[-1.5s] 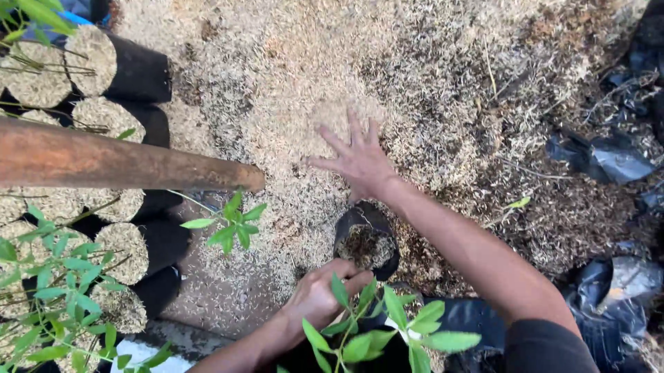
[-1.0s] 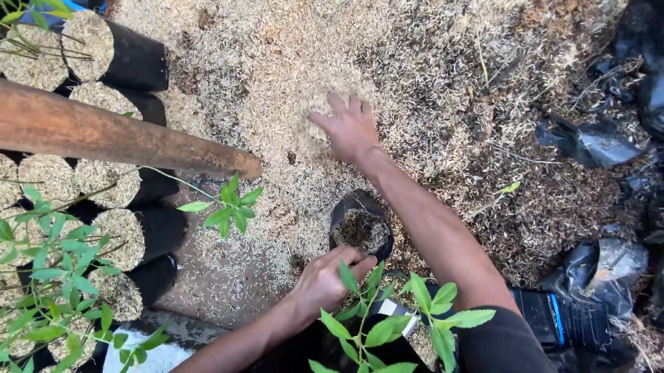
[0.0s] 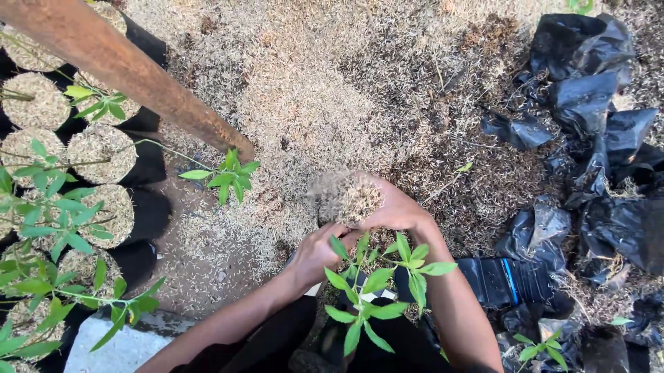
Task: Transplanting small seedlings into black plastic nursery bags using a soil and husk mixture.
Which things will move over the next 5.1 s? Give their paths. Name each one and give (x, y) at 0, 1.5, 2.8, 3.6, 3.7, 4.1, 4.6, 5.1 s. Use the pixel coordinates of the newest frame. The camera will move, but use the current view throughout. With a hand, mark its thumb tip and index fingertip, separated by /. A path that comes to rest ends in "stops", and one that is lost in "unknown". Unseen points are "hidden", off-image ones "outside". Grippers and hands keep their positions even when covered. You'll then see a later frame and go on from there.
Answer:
black nursery bag with seedling: (347, 210) (352, 211) (346, 201) (353, 192) (350, 193) (346, 196) stops
left hand: (353, 251)/(362, 234) (344, 206)/(354, 192) (345, 222)/(346, 204) (344, 220)/(346, 210) (349, 219)/(346, 209) (351, 219)/(353, 213) (346, 218)/(344, 214) (346, 218)/(348, 208)
right hand: (361, 225)/(350, 175) (361, 225)/(367, 209) (369, 199)/(370, 185) (337, 158)/(337, 126) (340, 154)/(341, 129) (365, 153)/(369, 134) (360, 211)/(361, 204) (375, 217)/(368, 200)

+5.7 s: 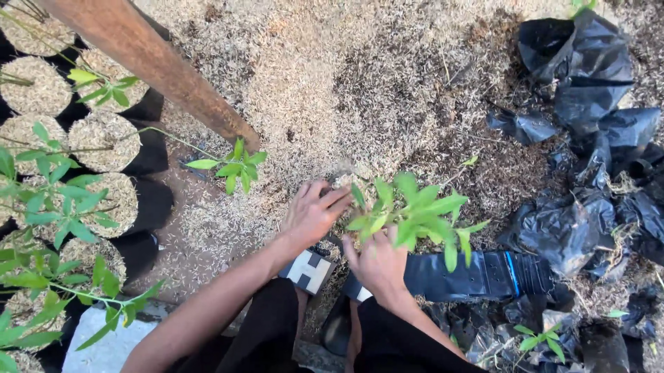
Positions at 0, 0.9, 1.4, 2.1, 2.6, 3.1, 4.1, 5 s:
black nursery bag with seedling: (355, 202) (344, 195) (346, 195) (337, 198) (335, 196) (341, 199) (340, 196) (338, 202)
left hand: (333, 211)/(349, 198) (333, 235)/(335, 212) (341, 225)/(320, 234) (310, 198)/(295, 196) (316, 193)/(311, 190) (317, 198)/(314, 201) (339, 182)/(327, 173) (330, 223)/(317, 243)
right hand: (352, 233)/(359, 226) (376, 195)/(374, 171) (299, 152)/(291, 95) (333, 156)/(320, 129) (326, 176)/(319, 154) (336, 198)/(329, 167) (342, 187)/(351, 169) (348, 211)/(363, 186)

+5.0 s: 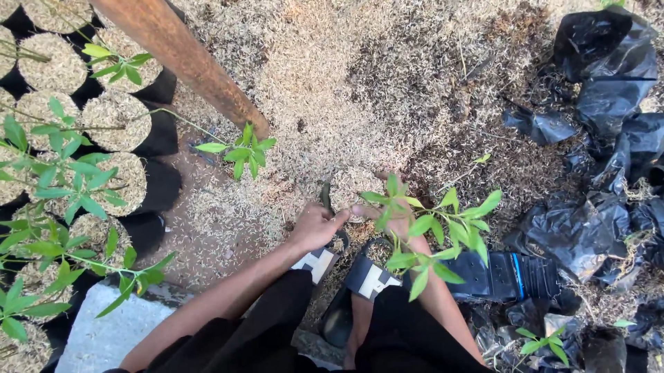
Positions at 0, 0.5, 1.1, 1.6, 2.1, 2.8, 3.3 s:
left hand: (345, 214)/(331, 233) (343, 201)/(323, 220) (361, 172)/(360, 165) (355, 179)/(345, 163) (347, 189)/(324, 191) (347, 197)/(327, 214) (330, 188)/(323, 200)
right hand: (364, 202)/(381, 178) (376, 203)/(383, 182) (370, 177)/(383, 177) (374, 197)/(381, 179) (398, 191)/(404, 181) (400, 205)/(403, 197) (365, 227)/(367, 230)

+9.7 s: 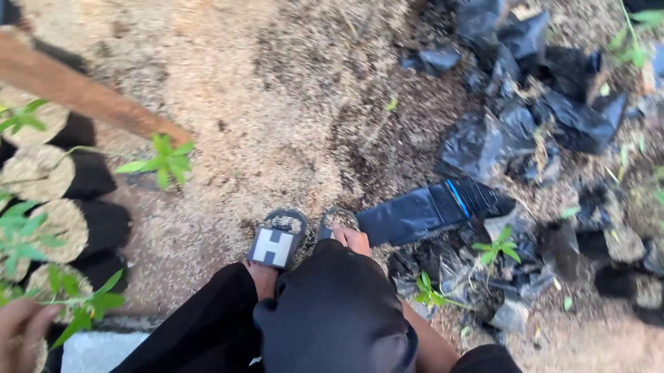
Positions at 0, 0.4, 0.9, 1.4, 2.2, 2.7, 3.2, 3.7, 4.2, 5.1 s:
empty black nursery bag: (399, 216) (399, 216) (399, 216) (388, 213) (387, 213) (384, 217) (371, 222) (217, 189) (214, 194) (224, 202)
left hand: (45, 282)/(50, 272) (237, 231)/(237, 224) (234, 226)/(234, 220) (201, 233)/(202, 226) (209, 237)/(209, 232) (209, 238)/(210, 231) (212, 242)/(212, 236) (267, 207)/(274, 197) (227, 187)/(231, 187) (258, 210)/(240, 215)
right hand: (332, 236)/(339, 235) (402, 217)/(422, 200) (405, 216)/(421, 205) (411, 213)/(413, 212) (416, 215)/(412, 201) (409, 209)/(414, 209) (391, 229)/(383, 226) (292, 193)/(282, 186) (273, 210)/(283, 190) (263, 197)/(259, 201)

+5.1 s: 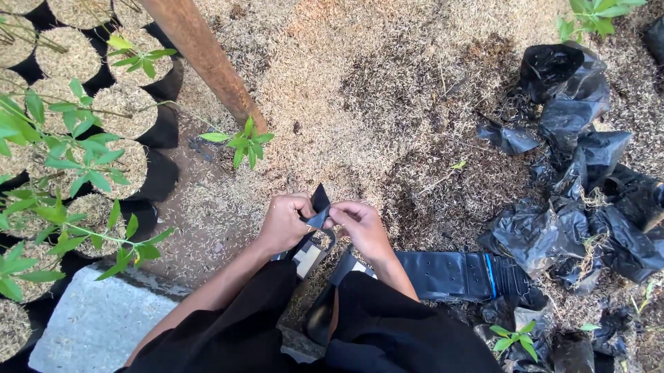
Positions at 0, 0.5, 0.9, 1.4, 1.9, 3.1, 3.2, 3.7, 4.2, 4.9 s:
empty black nursery bag: (319, 208) (323, 210) (320, 225) (324, 224) (323, 209) (323, 197) (329, 197) (303, 204) (274, 192) (281, 205)
left hand: (328, 221)/(310, 219) (333, 232)/(307, 220) (317, 210)/(324, 206) (322, 216)/(325, 217) (318, 207)/(315, 205) (300, 224)/(324, 199) (303, 223)/(324, 201) (277, 216)/(297, 186) (240, 208)/(254, 175) (249, 214)/(262, 184)
right hand: (334, 210)/(327, 211) (330, 213)/(329, 218) (338, 212)/(337, 205) (331, 221)/(338, 213) (330, 219)/(331, 209) (302, 231)/(303, 220) (307, 236)/(310, 231) (307, 216)/(305, 214) (328, 146)/(329, 129) (314, 160)/(332, 128)

